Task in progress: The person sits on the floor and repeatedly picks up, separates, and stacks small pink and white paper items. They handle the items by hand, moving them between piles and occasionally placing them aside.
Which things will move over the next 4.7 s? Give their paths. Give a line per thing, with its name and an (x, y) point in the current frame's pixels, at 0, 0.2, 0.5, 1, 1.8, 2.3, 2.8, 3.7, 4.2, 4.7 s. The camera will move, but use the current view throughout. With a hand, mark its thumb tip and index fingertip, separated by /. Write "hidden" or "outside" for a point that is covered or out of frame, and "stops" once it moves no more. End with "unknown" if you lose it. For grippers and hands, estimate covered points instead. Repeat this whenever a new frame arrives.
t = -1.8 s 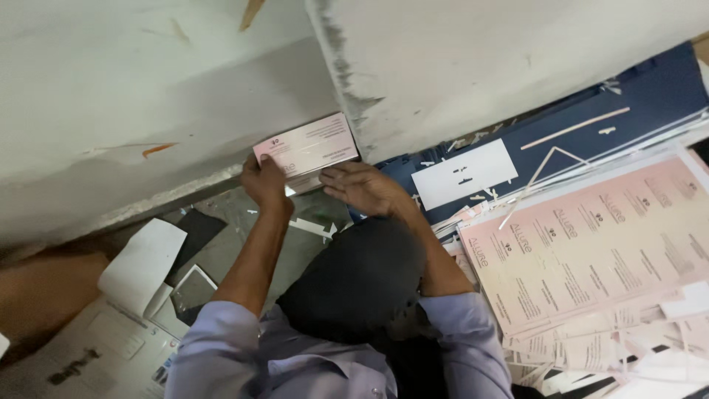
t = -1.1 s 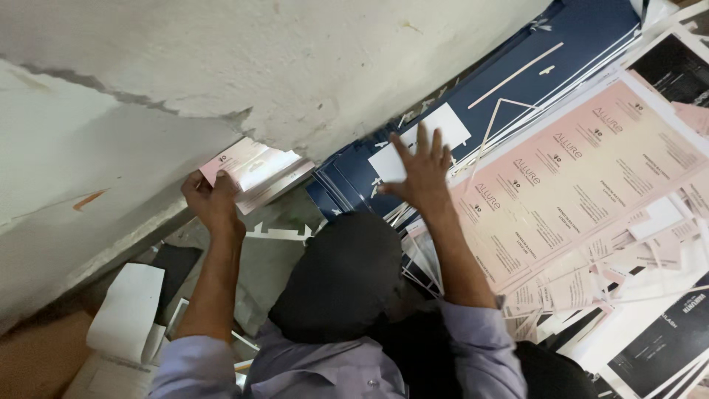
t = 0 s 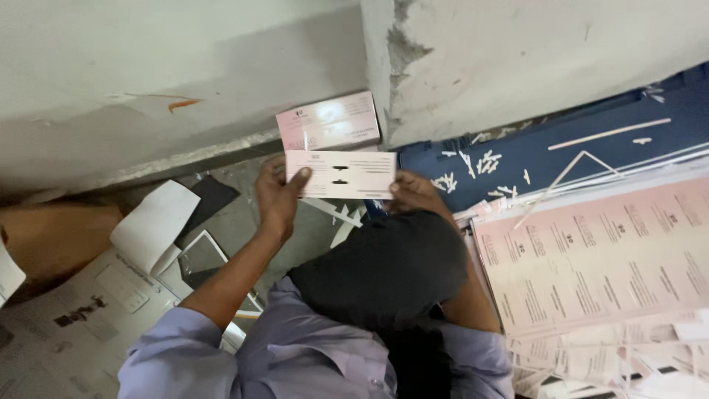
pink card with white back and hang slots: (340, 175) (319, 153) (321, 118) (299, 140) hidden hidden hidden hidden hidden hidden
stack of large pink die-cut sheets: (598, 255) (598, 255) (598, 255) (598, 255) (630, 311) (669, 348) outside outside (703, 395) (641, 375)
left hand: (309, 170)/(295, 159) (279, 138)/(267, 131) (279, 104)/(263, 109) (282, 128)/(274, 132) (511, 322)/(580, 326) (535, 362)/(604, 375) outside outside outside outside/(704, 391)
right hand: (391, 184)/(381, 176) (367, 156)/(356, 147) (364, 147)/(355, 139) (365, 187)/(356, 168) (583, 377)/(603, 373) outside outside outside outside outside

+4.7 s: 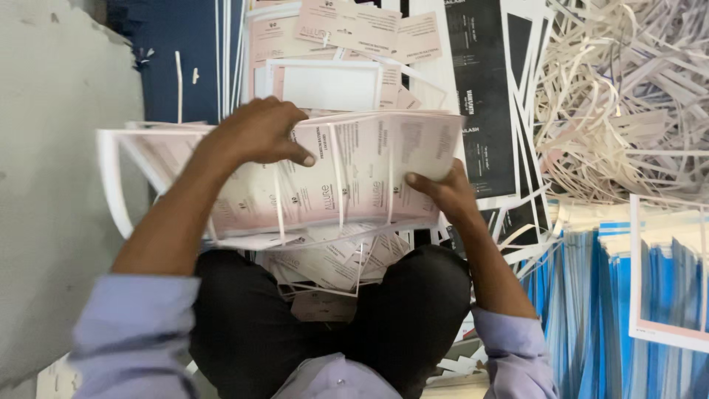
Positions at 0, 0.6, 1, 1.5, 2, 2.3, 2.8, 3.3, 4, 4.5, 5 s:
stack of large pink die-cut sheets: (294, 180) (285, 167) (284, 164) (281, 158) (291, 174) (288, 181) (276, 180) (272, 181) (277, 192) stops
bundle of pink Allure cards: hidden hidden (379, 161) (392, 162) (394, 170) (392, 179) (390, 183) (386, 181) (377, 187) (386, 213) (369, 199)
left hand: (312, 165)/(300, 143) (349, 108)/(347, 101) (338, 103)/(339, 117) (358, 106)/(353, 113) (394, 149)/(364, 121) (406, 153)/(394, 131) (392, 158)/(381, 134) (400, 149)/(381, 128) (371, 157)/(367, 142) (398, 180)/(391, 159) (368, 176)/(352, 164)
right hand: (407, 178)/(411, 164) (386, 168)/(382, 156) (378, 167)/(368, 154) (399, 179)/(377, 158) (409, 165)/(385, 160) (427, 138)/(400, 142) (398, 166)/(426, 125) (407, 166)/(419, 118) (420, 166)/(415, 155) (409, 158)/(401, 155) (399, 176)/(394, 171)

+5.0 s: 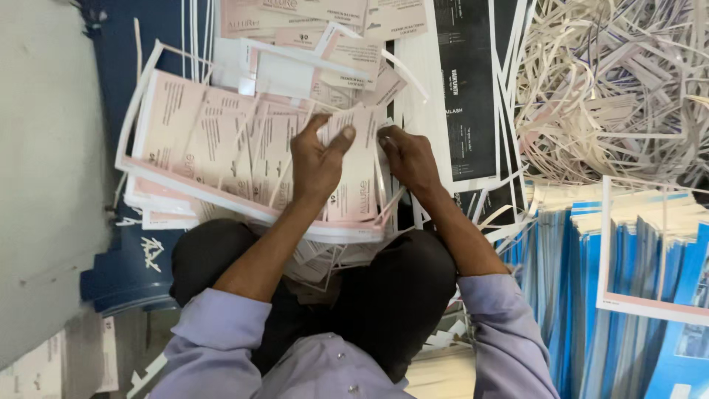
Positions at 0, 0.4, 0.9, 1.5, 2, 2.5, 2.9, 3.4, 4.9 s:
stack of large pink die-cut sheets: (257, 155) (239, 145) (248, 159) (254, 155) (251, 148) (254, 142) (201, 184) (222, 173) (187, 153)
bundle of pink Allure cards: (354, 164) (346, 159) (356, 149) (369, 152) (347, 159) (234, 156) (283, 149) (471, 136) (141, 220)
left hand: (353, 140)/(336, 128) (340, 122)/(325, 112) (351, 114)/(333, 95) (369, 167)/(357, 144) (355, 180)/(351, 158) (236, 181)/(239, 140) (275, 172)/(282, 144) (316, 184)/(322, 197) (97, 243)/(80, 235)
right hand: (384, 141)/(380, 136) (366, 174)/(374, 130) (375, 176)/(365, 167) (385, 179)/(379, 162) (381, 174)/(374, 153) (390, 175)/(377, 159) (362, 230)/(386, 167) (476, 187)/(505, 174) (174, 213)/(182, 196)

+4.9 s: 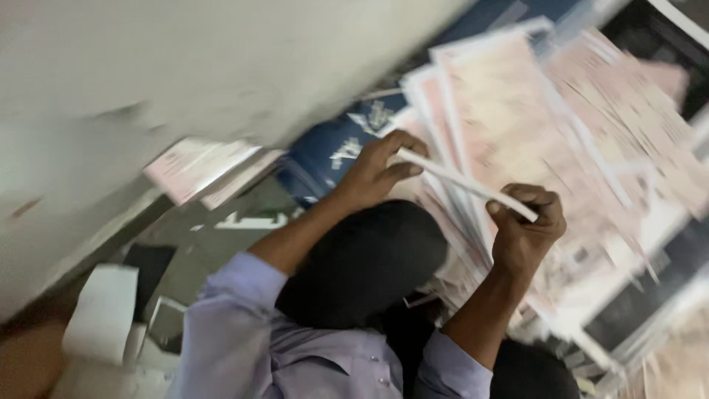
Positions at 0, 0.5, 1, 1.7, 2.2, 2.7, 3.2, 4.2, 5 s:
stack of large pink die-cut sheets: (510, 166) (510, 166) (510, 166) (510, 166) (510, 166) (503, 155) (509, 154) (478, 154) (492, 151)
bundle of pink Allure cards: (465, 183) (208, 190) (200, 142) (204, 147) (190, 163) stops
bundle of pink Allure cards: hidden hidden hidden hidden hidden hidden hidden (512, 237) (534, 240)
left hand: (421, 167)/(421, 152) (173, 206)/(154, 202) (211, 184)/(146, 162) (202, 177)/(162, 166) (260, 214)/(238, 198) (511, 219)/(526, 196) (514, 220)/(518, 194) (562, 198)/(564, 178) (543, 193)/(573, 176)
right hand: (492, 202)/(517, 200) (263, 175)/(256, 179) (255, 175)/(242, 163) (246, 169)/(234, 149) (379, 176)/(378, 160) (540, 270)/(570, 269) (543, 248)/(564, 242) (531, 235)/(536, 231) (533, 256)/(531, 234)

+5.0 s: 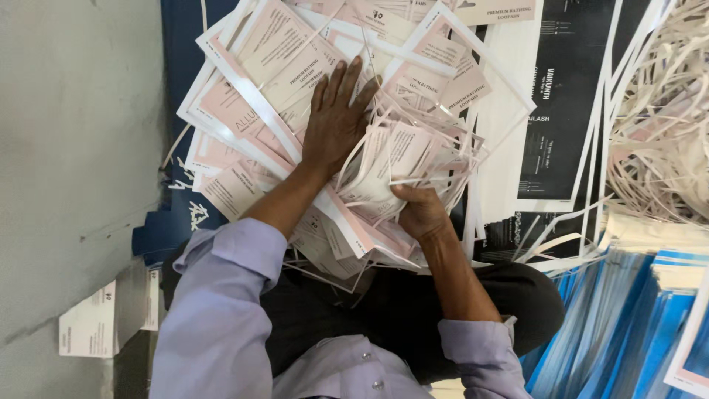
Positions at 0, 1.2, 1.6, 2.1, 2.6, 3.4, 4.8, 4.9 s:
stack of large pink die-cut sheets: (299, 111) (299, 132) (309, 141) (313, 135) (308, 156) (304, 188) (282, 172) (270, 191)
bundle of pink Allure cards: (390, 168) (398, 183) (386, 201) (388, 208) (344, 223) (232, 122) (608, 301) (648, 333)
left hand: (368, 114)/(374, 78) (401, 172)/(385, 119) (407, 187)/(399, 167) (390, 206)/(383, 190) (331, 222)/(334, 223) (192, 160)/(191, 123) (346, 200)/(347, 200) (341, 219)/(355, 182)
right hand: (395, 188)/(389, 162) (390, 192)/(400, 159) (441, 178)/(427, 158) (441, 169)/(428, 162) (429, 174)/(415, 192) (372, 232)/(385, 202) outside outside

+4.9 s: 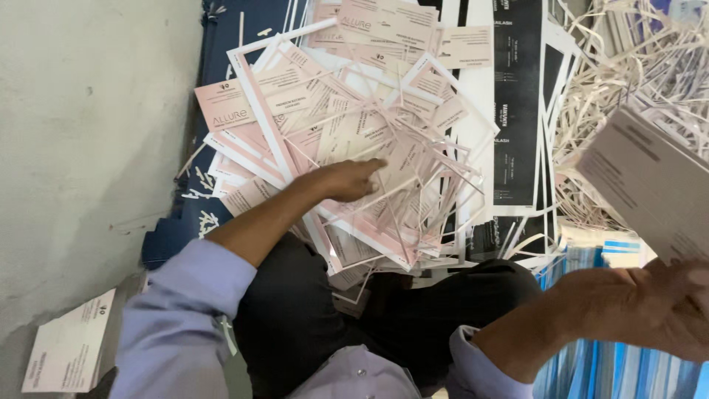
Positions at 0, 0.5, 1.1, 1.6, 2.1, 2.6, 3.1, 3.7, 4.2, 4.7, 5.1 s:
bundle of pink Allure cards: (651, 183) (399, 148) (334, 143) (364, 138) (350, 150) (340, 152) (361, 130) (161, 288) (54, 309) (59, 309) (61, 335)
left hand: (382, 191)/(388, 164) (336, 147)/(335, 128) (299, 141)/(290, 125) (306, 134)/(302, 101) (295, 130)/(299, 121) (281, 107)/(288, 108) (278, 112)/(258, 72) (144, 330)/(127, 324) (68, 342)/(5, 376) (89, 326)/(19, 360) (83, 345)/(27, 379)
right hand: (694, 259)/(706, 264) (427, 160)/(441, 151) (357, 155)/(361, 146) (392, 155)/(401, 147) (381, 160)/(388, 149) (367, 164)/(374, 152) (396, 150)/(408, 140) (198, 263)/(179, 253) (132, 291)/(116, 285) (100, 308)/(103, 300) (127, 319)/(122, 319)

